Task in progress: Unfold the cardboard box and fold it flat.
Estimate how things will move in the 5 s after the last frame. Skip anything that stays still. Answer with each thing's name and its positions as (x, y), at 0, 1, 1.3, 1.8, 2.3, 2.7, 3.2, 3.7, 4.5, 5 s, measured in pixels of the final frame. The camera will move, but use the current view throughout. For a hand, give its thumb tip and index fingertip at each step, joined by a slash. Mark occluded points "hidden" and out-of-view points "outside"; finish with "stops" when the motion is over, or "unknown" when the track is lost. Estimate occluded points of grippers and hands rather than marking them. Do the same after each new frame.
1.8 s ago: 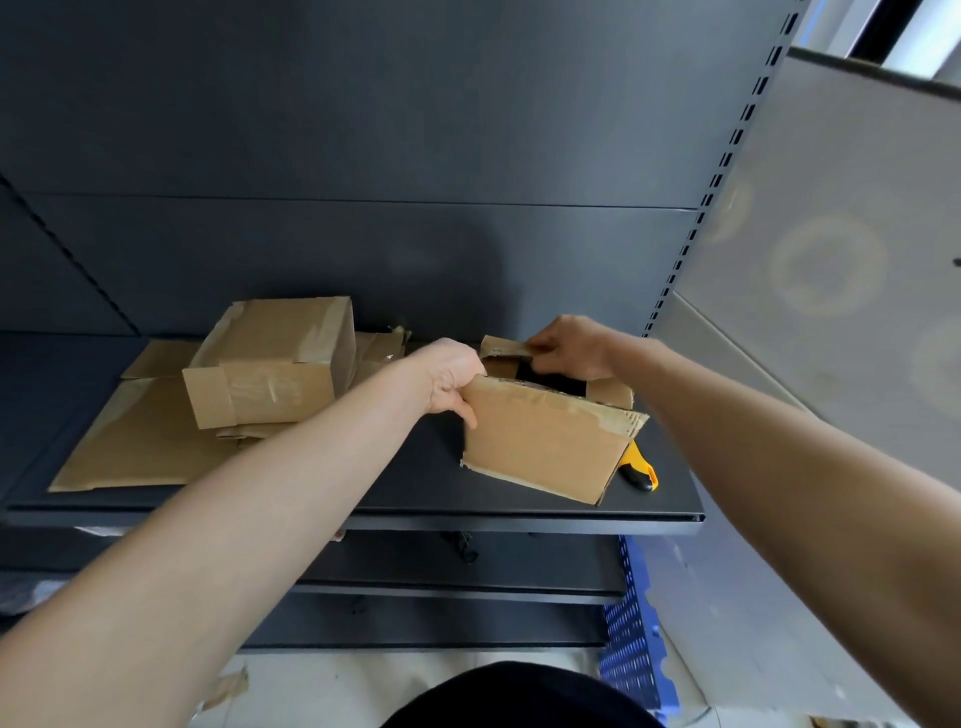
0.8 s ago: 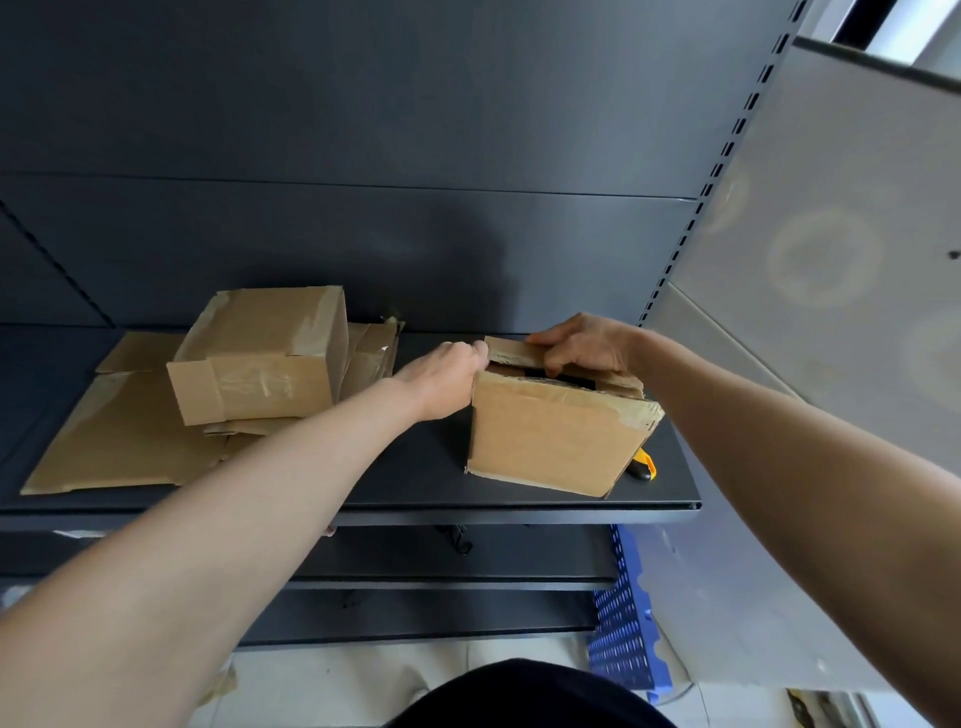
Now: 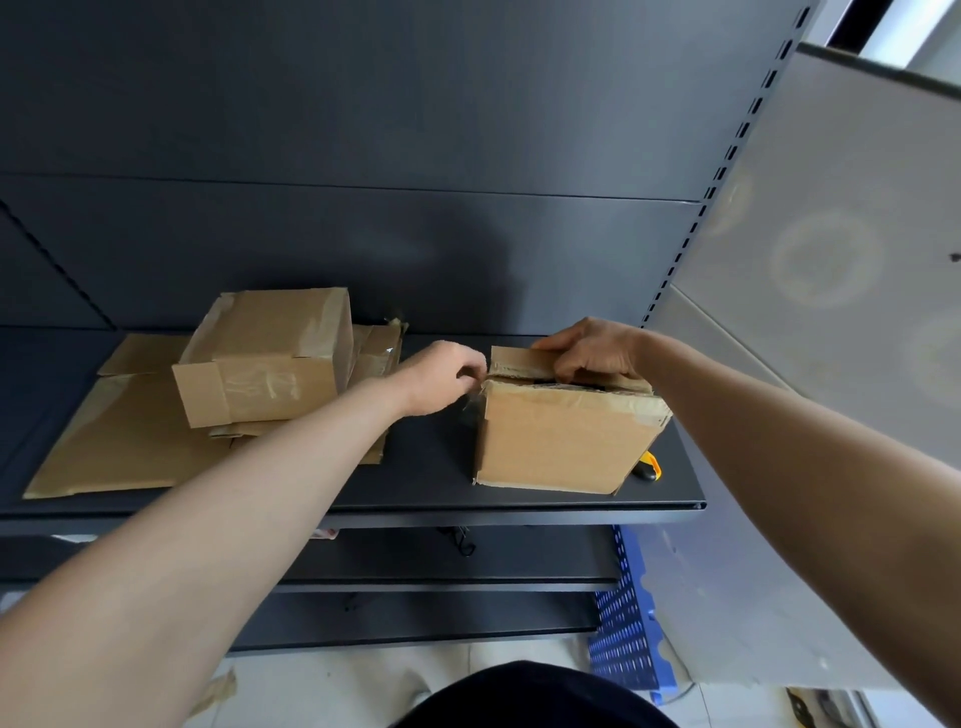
brown cardboard box: (568, 426) (569, 429) (565, 430) (556, 420) (565, 417) (569, 416) (567, 425) (558, 435) (543, 420) (535, 407)
strip of clear tape: hidden (478, 343) (474, 345) (482, 313) (491, 302) (499, 293) (490, 309) hidden hidden hidden
left hand: (474, 378)/(482, 390) (482, 326)/(475, 331) (491, 318)/(472, 300) (501, 344)/(446, 284) (531, 381)/(473, 319) (470, 360)/(471, 349) (472, 363)/(487, 349) (456, 367)/(475, 354) (481, 276)/(486, 281) (568, 414)/(555, 398)
right hand: (559, 379)/(526, 352) (558, 383)/(523, 359) (545, 394)/(522, 361) (538, 326)/(549, 332) (543, 328)/(541, 327) (566, 325)/(555, 322) (533, 324)/(501, 310) (536, 328)/(515, 351) (563, 328)/(563, 338) (578, 311)/(576, 327)

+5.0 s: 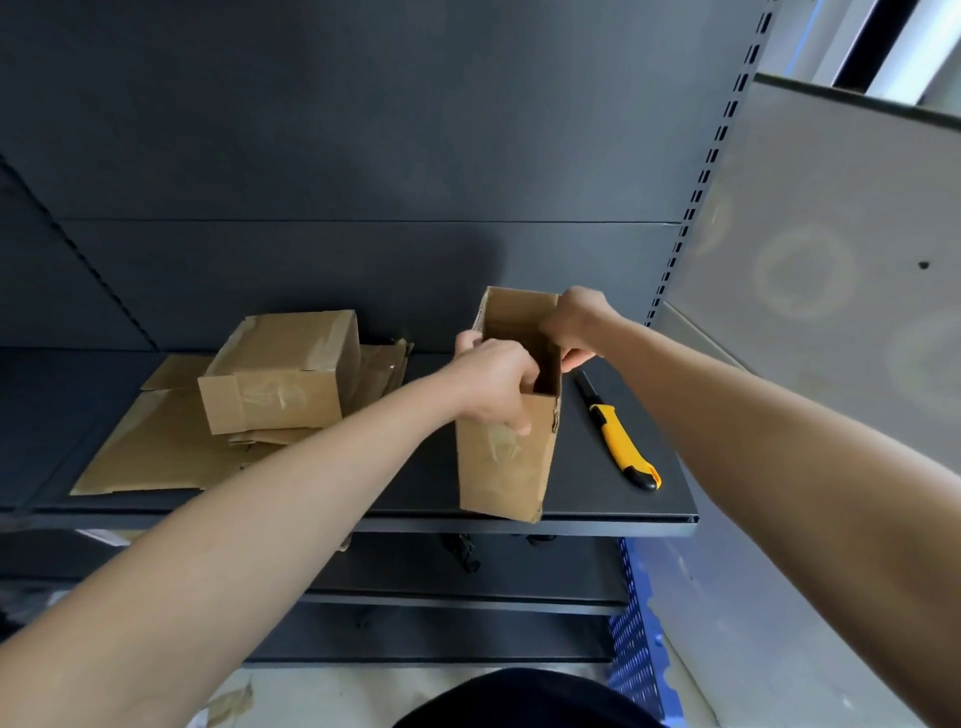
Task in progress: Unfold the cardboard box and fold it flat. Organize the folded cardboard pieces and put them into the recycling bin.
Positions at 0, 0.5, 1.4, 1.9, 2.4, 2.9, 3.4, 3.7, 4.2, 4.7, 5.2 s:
brown cardboard box: (510, 413) (496, 345) (407, 341) (380, 313) (329, 286) (170, 320) (106, 419) (173, 419) (191, 419) (201, 418) (137, 427)
small taped cardboard box: (282, 371) (282, 371) (282, 371) (282, 371) (282, 371) (282, 371) (246, 381) (258, 376) (257, 379) (254, 372) (410, 392)
left hand: (536, 418)/(523, 402) (444, 300)/(417, 304) (344, 327)/(357, 342) (318, 308)/(304, 320) (270, 310)/(253, 310) (109, 360)/(107, 371) (14, 435)/outside (104, 428)/(85, 431) (144, 426)/(120, 426) (134, 424)/(104, 393) (253, 375)/(259, 372)
right hand: (553, 325)/(553, 340) (526, 284)/(555, 320) (453, 299)/(464, 314) (420, 292)/(436, 297) (377, 260)/(416, 238) (224, 293)/(249, 284) (262, 393)/(257, 353) (272, 372)/(320, 344) (299, 365)/(320, 375) (336, 358)/(340, 351) (495, 370)/(494, 376)

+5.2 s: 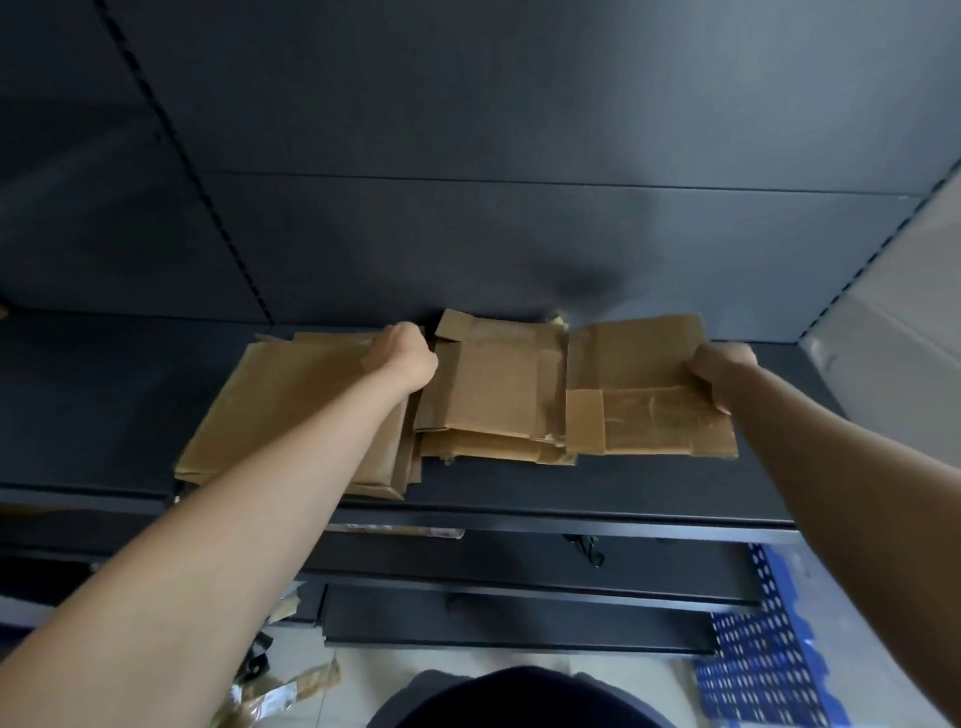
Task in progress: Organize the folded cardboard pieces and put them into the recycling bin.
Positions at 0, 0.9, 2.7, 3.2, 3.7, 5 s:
brown cardboard box: (300, 413) (322, 465) (322, 388) stops
small taped cardboard box: (646, 387) (663, 413) stops
flattened cardboard with taped edge: (495, 383) (495, 381) (498, 366) (535, 368) (514, 377) (465, 361)
small flattened cardboard: (493, 447) (493, 447) (493, 447) (493, 447) hidden (655, 322)
left hand: (419, 357)/(422, 354) (298, 444)/(229, 442) (452, 361)/(439, 371) (474, 362)/(446, 379) (491, 378)/(459, 369) (436, 360)/(423, 356)
right hand: (697, 361)/(693, 367) (423, 370)/(425, 367) (546, 357)/(549, 355) (592, 360)/(592, 346) (579, 369)/(581, 368) (702, 325)/(710, 331)

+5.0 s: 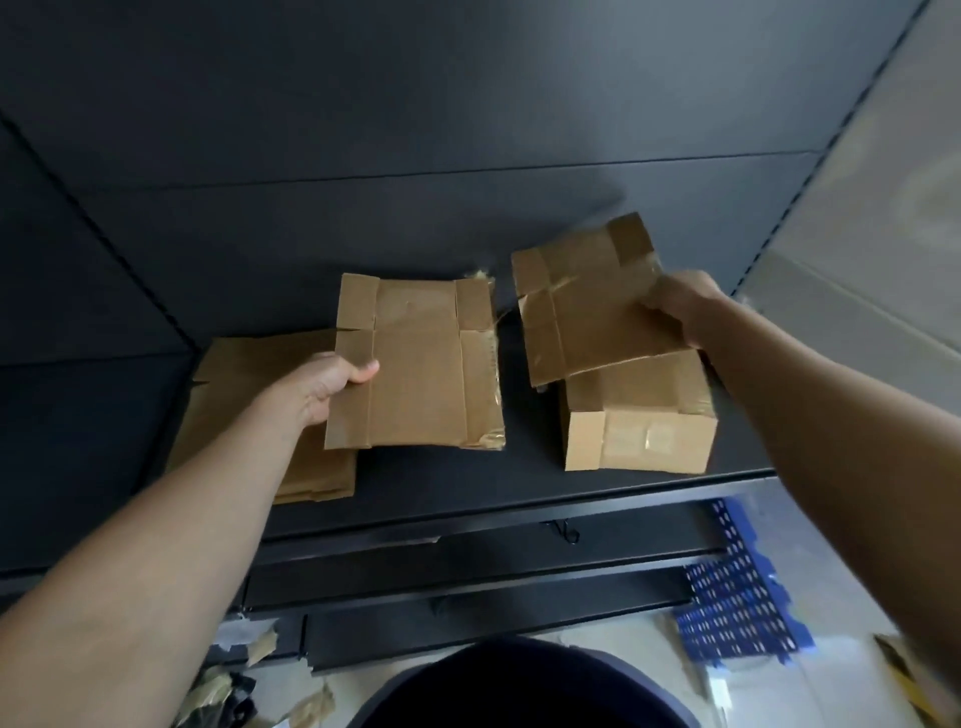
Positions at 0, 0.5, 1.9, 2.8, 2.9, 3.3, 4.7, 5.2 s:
small taped cardboard box: (638, 416) (638, 416) (628, 459) (666, 400) (661, 388) (630, 421) hidden hidden
flattened cardboard with taped edge: (416, 363) (462, 401) (460, 401) (448, 364) (441, 346) (340, 401) hidden hidden
small flattened cardboard: (598, 300) (628, 393) (603, 389) (612, 318) (601, 302) (552, 301) hidden hidden
left hand: (383, 368)/(370, 365) (427, 399)/(385, 371) (457, 407)/(389, 402) (425, 369)/(359, 369) (416, 358)/(353, 363) (293, 439)/(242, 439) unknown
right hand: (642, 298)/(650, 302) (676, 419)/(682, 417) (619, 381)/(637, 378) (641, 302)/(646, 292) (629, 285)/(633, 274) (581, 275)/(583, 248) unknown

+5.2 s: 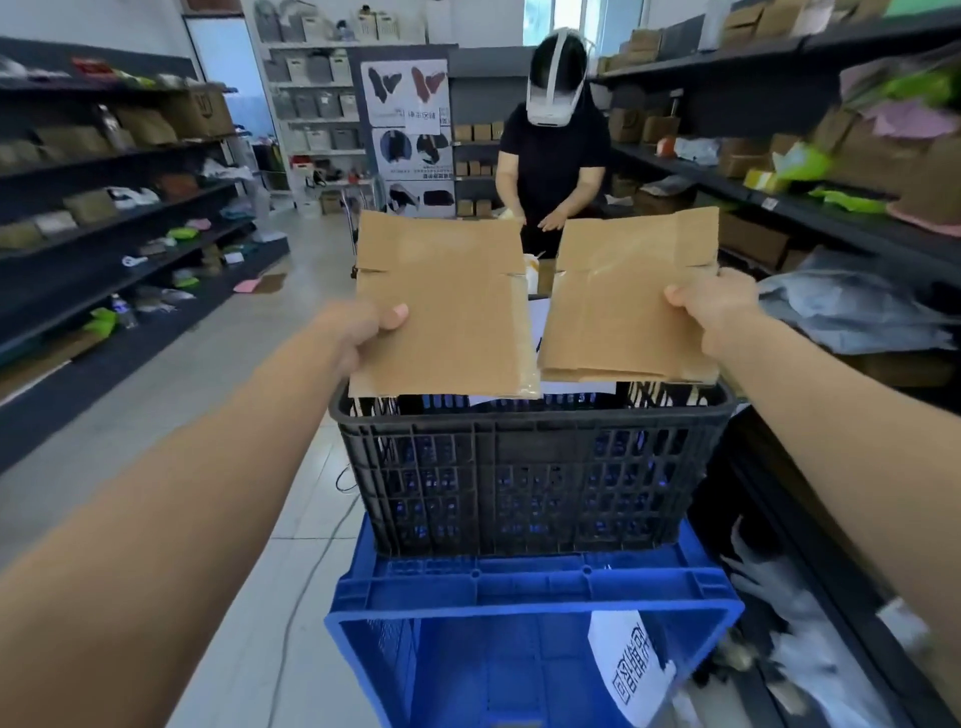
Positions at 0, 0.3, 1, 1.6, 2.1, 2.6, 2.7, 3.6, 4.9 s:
flattened cardboard with taped edge: (446, 306) (460, 360) (459, 417) (449, 465) (451, 460) (461, 431) (461, 431) hidden hidden
small flattened cardboard: (631, 297) (607, 356) (579, 410) (571, 451) (556, 451) (559, 426) (559, 426) hidden hidden
left hand: (413, 312)/(400, 312) (432, 350)/(414, 356) (425, 414)/(417, 424) (411, 465)/(393, 471) (412, 458)/(396, 459) (455, 396)/(447, 398) (473, 378)/(470, 376) (834, 346)/(825, 321) outside
right hand: (673, 278)/(694, 278) (618, 334)/(636, 328) (615, 404)/(609, 409) (607, 445)/(609, 451) (595, 445)/(607, 450) (580, 370)/(577, 378) (579, 356)/(575, 361) (924, 357)/(959, 344) outside

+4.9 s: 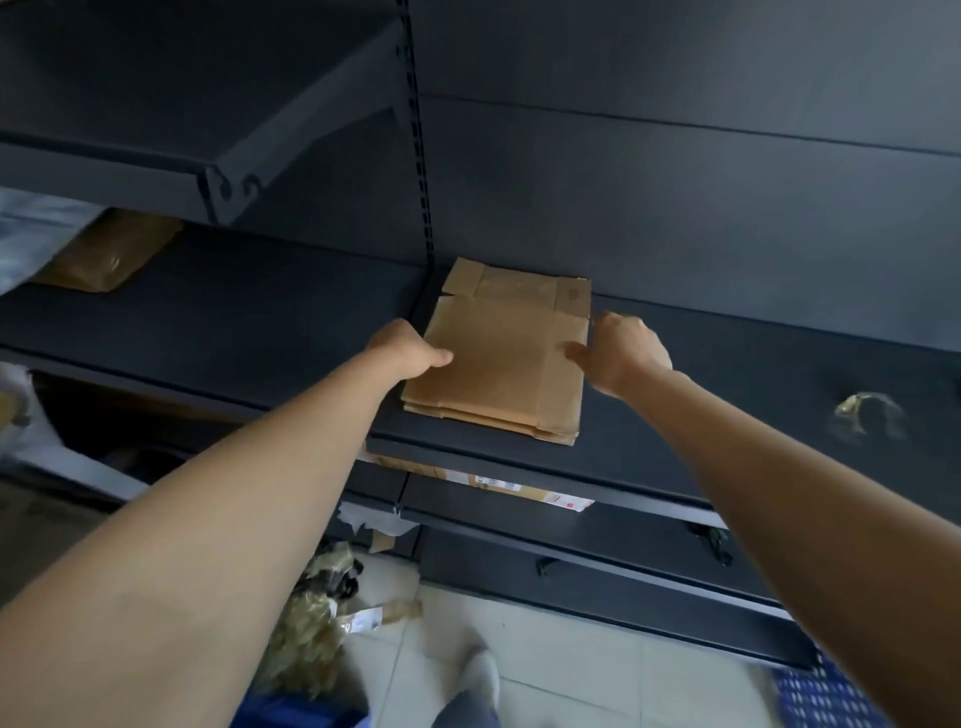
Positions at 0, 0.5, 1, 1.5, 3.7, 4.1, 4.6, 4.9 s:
brown cardboard box: (503, 348) (503, 346) (542, 349) (578, 368) hidden hidden hidden outside
large flattened cardboard: (488, 423) (488, 423) (523, 429) (474, 380) hidden hidden hidden hidden
left hand: (454, 352)/(412, 340) (447, 345)/(421, 357) (435, 327)/(442, 359) (468, 347)/(462, 372) unknown
right hand: (563, 339)/(592, 338) (559, 361)/(571, 364) (616, 351)/(617, 353) (673, 358)/(672, 361) unknown

